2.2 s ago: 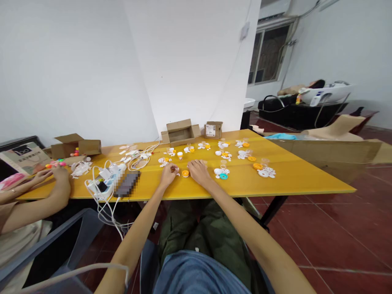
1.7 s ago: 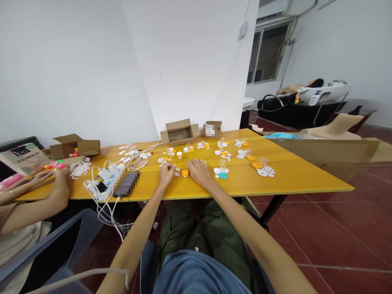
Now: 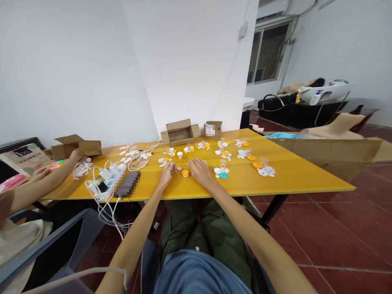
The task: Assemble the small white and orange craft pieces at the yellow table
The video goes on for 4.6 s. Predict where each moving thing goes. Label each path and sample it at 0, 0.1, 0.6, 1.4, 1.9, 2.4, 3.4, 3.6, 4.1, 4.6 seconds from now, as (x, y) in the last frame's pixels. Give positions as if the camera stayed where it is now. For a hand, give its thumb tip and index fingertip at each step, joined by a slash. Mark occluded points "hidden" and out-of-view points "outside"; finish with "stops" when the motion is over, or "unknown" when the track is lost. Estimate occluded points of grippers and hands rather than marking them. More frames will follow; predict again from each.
left hand: (172, 164)/(176, 167) (172, 165)/(175, 167) (175, 170)/(173, 170) (175, 168)/(175, 169) (174, 167)/(174, 169) (174, 167)/(174, 170) (172, 161)/(169, 175) stops
right hand: (190, 164)/(188, 166) (189, 164)/(188, 166) (189, 164)/(188, 167) (189, 164)/(188, 167) (189, 164)/(187, 167) (189, 164)/(188, 166) (185, 164)/(185, 167) (184, 165)/(183, 167) (183, 167)/(181, 168) (177, 181)/(172, 182)

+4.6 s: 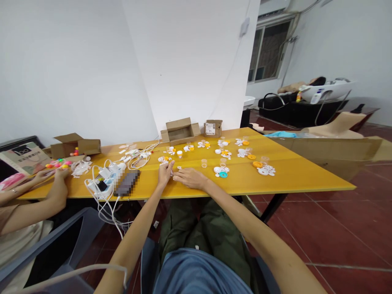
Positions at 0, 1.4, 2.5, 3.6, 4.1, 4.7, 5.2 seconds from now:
small white plastic disc: (172, 173) (175, 166) (176, 165) (176, 166) (176, 165) (179, 166) (180, 167)
left hand: (175, 161)/(170, 173) (179, 167)/(177, 164) (180, 167)/(176, 164) (179, 168)/(175, 167) (179, 167)/(174, 166) (183, 170)/(180, 167) (183, 170)/(181, 168)
right hand: (177, 180)/(171, 181) (182, 171)/(176, 171) (182, 169)/(178, 169) stops

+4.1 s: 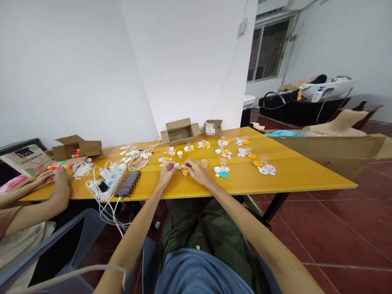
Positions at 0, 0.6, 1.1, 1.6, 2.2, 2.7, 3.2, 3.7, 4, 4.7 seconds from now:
left hand: (179, 167)/(175, 166) (183, 171)/(181, 167) (184, 170)/(182, 169) stops

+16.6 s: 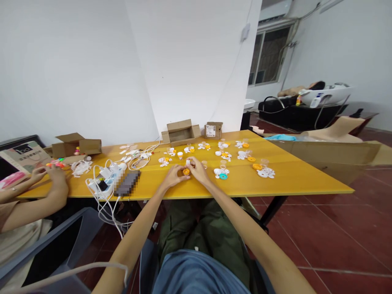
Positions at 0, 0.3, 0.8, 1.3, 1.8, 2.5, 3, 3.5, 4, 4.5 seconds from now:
small white plastic piece: (188, 163) (185, 165) (184, 168) stops
right hand: (185, 165)/(183, 162) (184, 168)/(182, 167) (182, 169)/(180, 169) stops

